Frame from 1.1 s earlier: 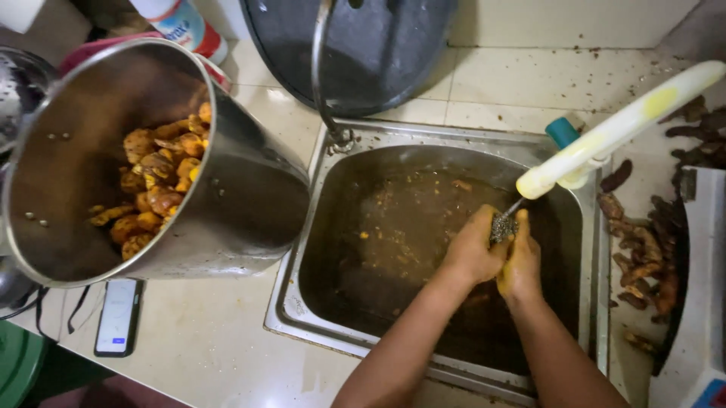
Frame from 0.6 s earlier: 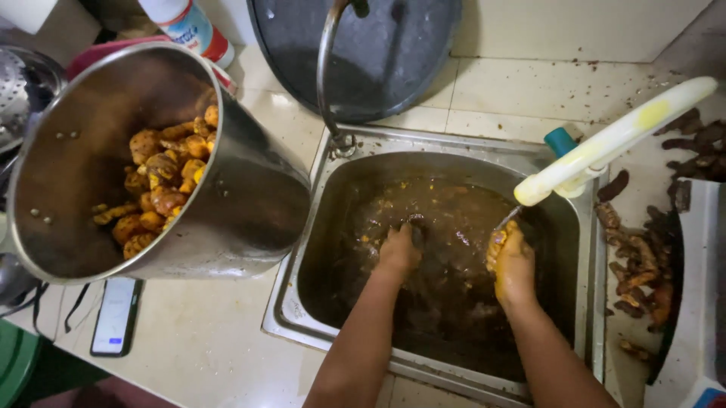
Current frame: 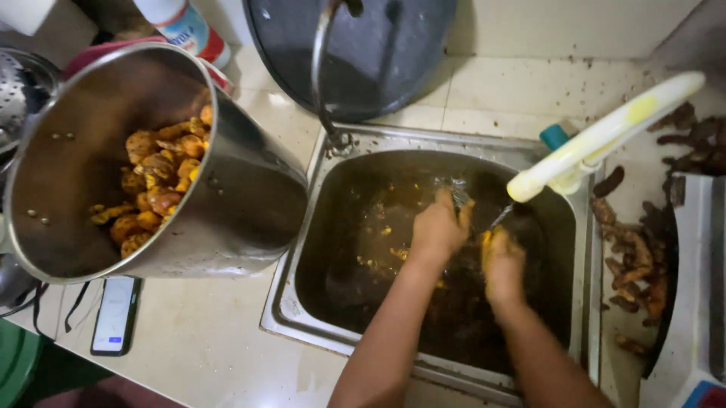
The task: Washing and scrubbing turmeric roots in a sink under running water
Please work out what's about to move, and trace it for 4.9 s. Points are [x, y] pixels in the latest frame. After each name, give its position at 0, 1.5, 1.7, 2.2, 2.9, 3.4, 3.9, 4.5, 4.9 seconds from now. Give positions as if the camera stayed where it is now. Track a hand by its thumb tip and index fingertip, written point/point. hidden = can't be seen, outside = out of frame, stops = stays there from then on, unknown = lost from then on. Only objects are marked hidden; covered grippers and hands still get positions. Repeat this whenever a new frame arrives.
steel wool scrubber: [456, 195] [475, 233] [466, 222] [462, 215] [416, 223] [468, 230] [471, 226] [450, 214] [454, 212]
orange turmeric root: [489, 244] [484, 253] [480, 238] [482, 236] [475, 234] [476, 248] [481, 246] [472, 238] [477, 232]
left hand: [470, 204]/[449, 208] [479, 250]/[474, 222] [468, 238]/[462, 213] [471, 220]/[464, 212] [423, 238]/[418, 222] [465, 246]/[467, 220] [472, 243]/[468, 219] [460, 223]/[444, 217] [465, 221]/[451, 215]
right hand: [498, 238]/[484, 244] [492, 221]/[479, 230] [483, 225]/[479, 223] [489, 227]/[483, 222] [482, 225]/[480, 217] [474, 242]/[466, 230] [483, 237]/[480, 227] [474, 236]/[472, 224] [477, 241]/[480, 221]

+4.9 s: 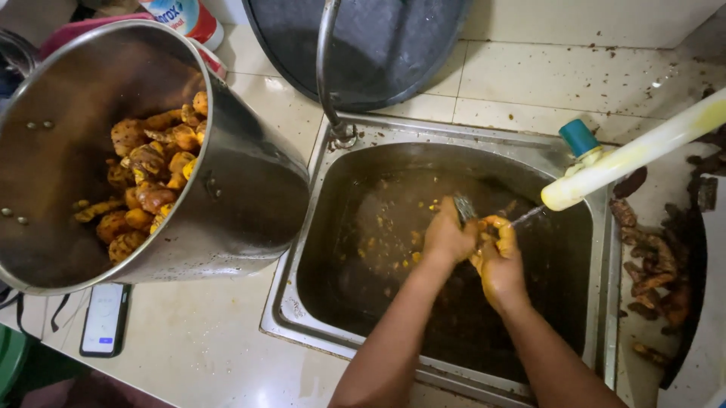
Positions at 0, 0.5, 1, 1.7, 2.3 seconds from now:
steel wool scrubber: [463, 210] [461, 218] [466, 220] [368, 212] hidden
orange turmeric root: [485, 231] [483, 236] [492, 230] [515, 213] [521, 218]
left hand: [474, 220]/[459, 212] [475, 222]/[469, 213] [481, 216]/[469, 205] [368, 237]/[368, 207] [385, 237]/[388, 215]
right hand: [485, 240]/[489, 220] [489, 231]/[483, 218] [498, 227]/[496, 212] [509, 219]/[502, 204] [523, 218]/[522, 204]

